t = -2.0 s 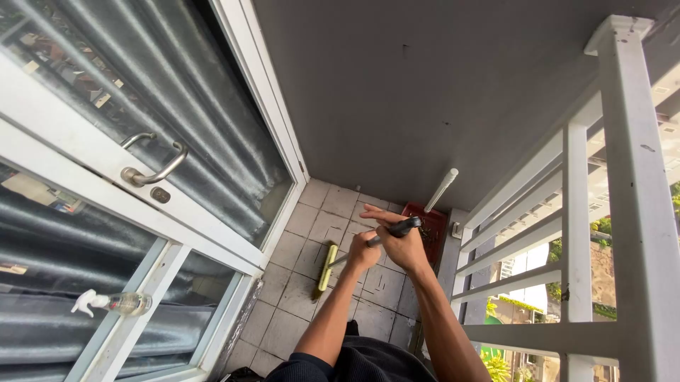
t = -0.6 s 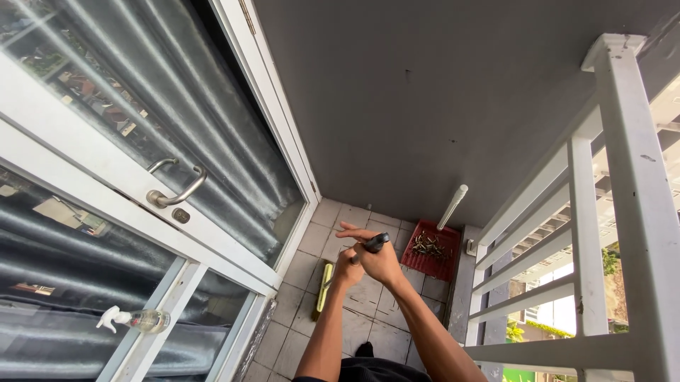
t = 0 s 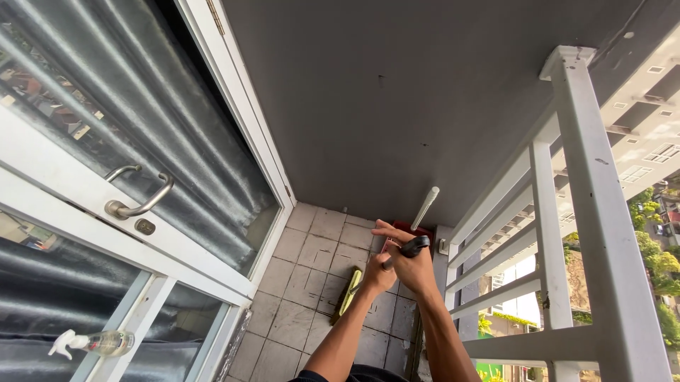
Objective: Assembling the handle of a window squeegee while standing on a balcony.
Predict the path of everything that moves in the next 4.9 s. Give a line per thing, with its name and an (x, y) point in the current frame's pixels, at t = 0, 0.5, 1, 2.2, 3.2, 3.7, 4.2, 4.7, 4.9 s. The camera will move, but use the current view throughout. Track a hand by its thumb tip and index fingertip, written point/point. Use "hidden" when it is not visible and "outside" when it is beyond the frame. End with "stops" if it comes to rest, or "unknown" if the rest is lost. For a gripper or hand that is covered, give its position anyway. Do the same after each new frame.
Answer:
broom with yellow-green head and gray handle: (380, 267) (352, 265) (308, 267) (337, 259) (360, 272) (343, 269) (310, 269) (368, 268) (368, 266)
left hand: (395, 263)/(396, 262) (369, 259)/(370, 259) (328, 256)/(333, 244) (355, 249)/(363, 233) (386, 265)/(385, 265) (366, 255)/(373, 249) (335, 258)/(342, 249) (389, 264)/(389, 263) (385, 264)/(383, 265)
right hand: (392, 246)/(376, 232) (364, 245)/(345, 229) (324, 249)/(302, 237) (355, 239)/(334, 220) (376, 252)/(356, 240) (364, 249)/(341, 224) (334, 255)/(315, 245) (375, 250)/(355, 242) (374, 250)/(354, 237)

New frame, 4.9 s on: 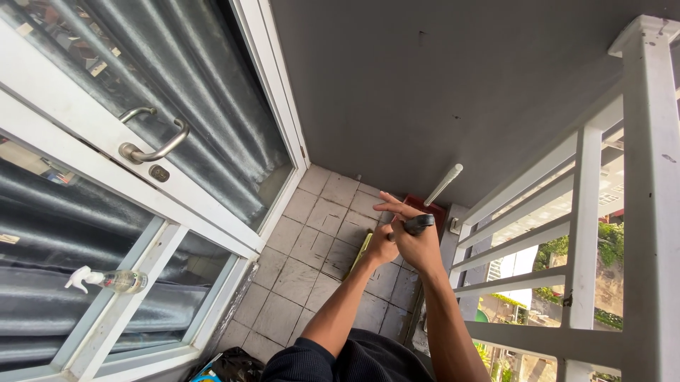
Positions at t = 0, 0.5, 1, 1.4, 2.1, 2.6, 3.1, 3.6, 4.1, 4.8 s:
broom with yellow-green head and gray handle: (385, 239) (325, 238) (330, 247) (381, 244) (384, 227) (365, 186) (331, 128) (349, 128) (358, 177) (338, 165)
left hand: (401, 238)/(398, 238) (344, 226)/(350, 218) (350, 237)/(360, 222) (406, 237)/(411, 236) (405, 230)/(414, 222) (385, 189)/(395, 189) (348, 141)/(357, 142) (363, 149)/(374, 152) (371, 204)/(383, 211) (349, 206)/(364, 217)
right hand: (397, 224)/(377, 208) (346, 219)/(326, 206) (355, 227)/(336, 217) (409, 229)/(393, 213) (422, 214)/(405, 197) (397, 169)/(384, 148) (353, 108)/(339, 92) (365, 115)/(361, 97) (376, 176)/(378, 158) (351, 163)/(360, 145)

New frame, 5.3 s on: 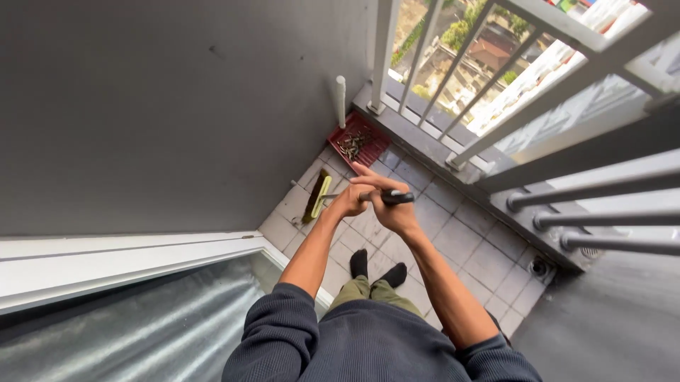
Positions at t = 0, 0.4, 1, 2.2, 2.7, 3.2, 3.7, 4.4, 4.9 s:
broom with yellow-green head and gray handle: (348, 196) (388, 208) (458, 235) (335, 187) (430, 252) (459, 274) (365, 191) (361, 199) (385, 229)
left hand: (359, 198)/(376, 195) (400, 210)/(419, 203) (474, 243)/(501, 238) (359, 196)/(378, 195) (443, 265)/(463, 270) (468, 282)/(492, 286) (387, 190)/(391, 186) (373, 200)/(379, 201) (417, 226)/(426, 219)
right hand: (377, 192)/(356, 179) (422, 206)/(405, 187) (505, 239)/(492, 210) (352, 182)/(342, 158) (470, 260)/(471, 240) (495, 286)/(509, 254) (378, 171)/(367, 146) (370, 190)/(357, 162) (400, 214)/(390, 180)

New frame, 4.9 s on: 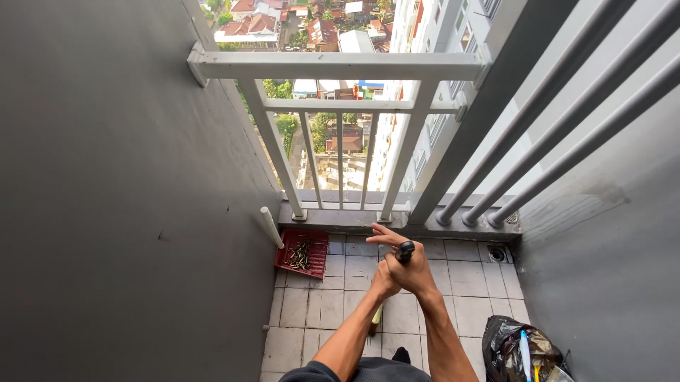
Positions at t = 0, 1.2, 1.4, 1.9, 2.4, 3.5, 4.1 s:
broom with yellow-green head and gray handle: (388, 283) (364, 270) (386, 278) (376, 277) (324, 255) (400, 259) (342, 245)
left hand: (405, 270)/(407, 260) (374, 266)/(379, 262) (400, 267)/(401, 263) (390, 262)/(392, 261) (327, 253)/(334, 238) (416, 235)/(414, 228) (352, 235)/(352, 232)
right hand: (393, 258)/(370, 240) (370, 252)/(351, 241) (393, 255)/(370, 239) (377, 249)/(354, 231) (316, 228)/(298, 211) (401, 217)/(385, 193) (339, 214)/(330, 196)

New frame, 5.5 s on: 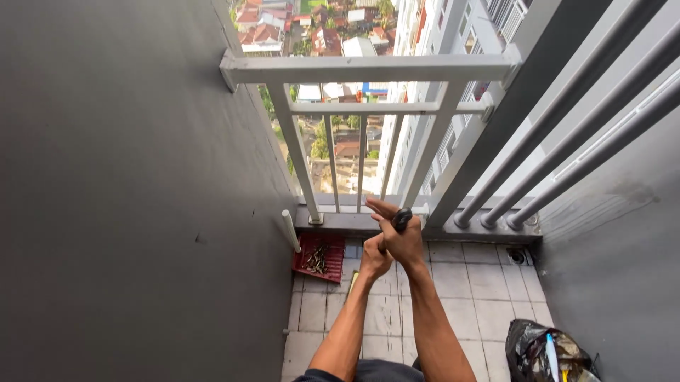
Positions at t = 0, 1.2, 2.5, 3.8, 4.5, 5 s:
broom with yellow-green head and gray handle: (378, 251) (392, 260) (370, 258) (361, 261) (389, 259) (364, 251)
left hand: (391, 243)/(391, 244) (406, 256)/(405, 257) (381, 253)/(385, 250) (375, 253)/(388, 235) (408, 255)/(409, 255) (380, 246)/(399, 235)
right hand: (384, 221)/(372, 200) (399, 238)/(386, 214) (376, 238)/(361, 215) (381, 233)/(368, 211) (391, 241)/(374, 226) (385, 228)/(372, 215)

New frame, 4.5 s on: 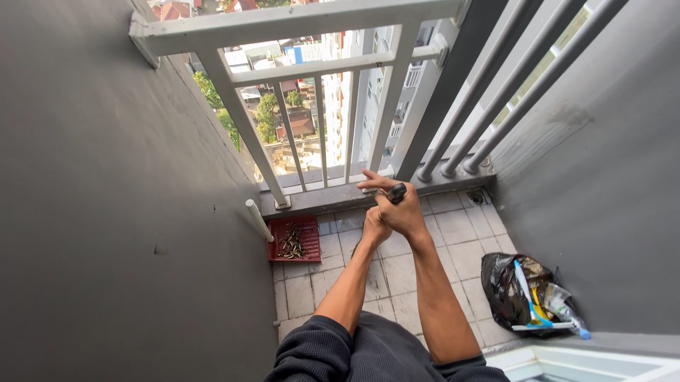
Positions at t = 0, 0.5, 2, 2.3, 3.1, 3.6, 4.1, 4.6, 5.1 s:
broom with yellow-green head and gray handle: (378, 220) (353, 217) (375, 216) (364, 214) (365, 213) (374, 214) (364, 206) (394, 212) (390, 203)
left hand: (393, 213)/(393, 213) (364, 210)/(383, 193) (387, 209)/(402, 196) (375, 212)/(388, 200) (377, 206)/(389, 197) (392, 208)/(395, 207) (376, 202)/(393, 188) (401, 212)/(418, 204) (400, 203)/(407, 195)
right hand: (382, 198)/(361, 186) (375, 186)/(358, 174) (398, 192)/(379, 177) (387, 195)/(369, 181) (385, 186)/(367, 166) (380, 195)/(358, 178) (388, 182)/(373, 159) (412, 188)/(399, 171) (409, 179)/(394, 156)

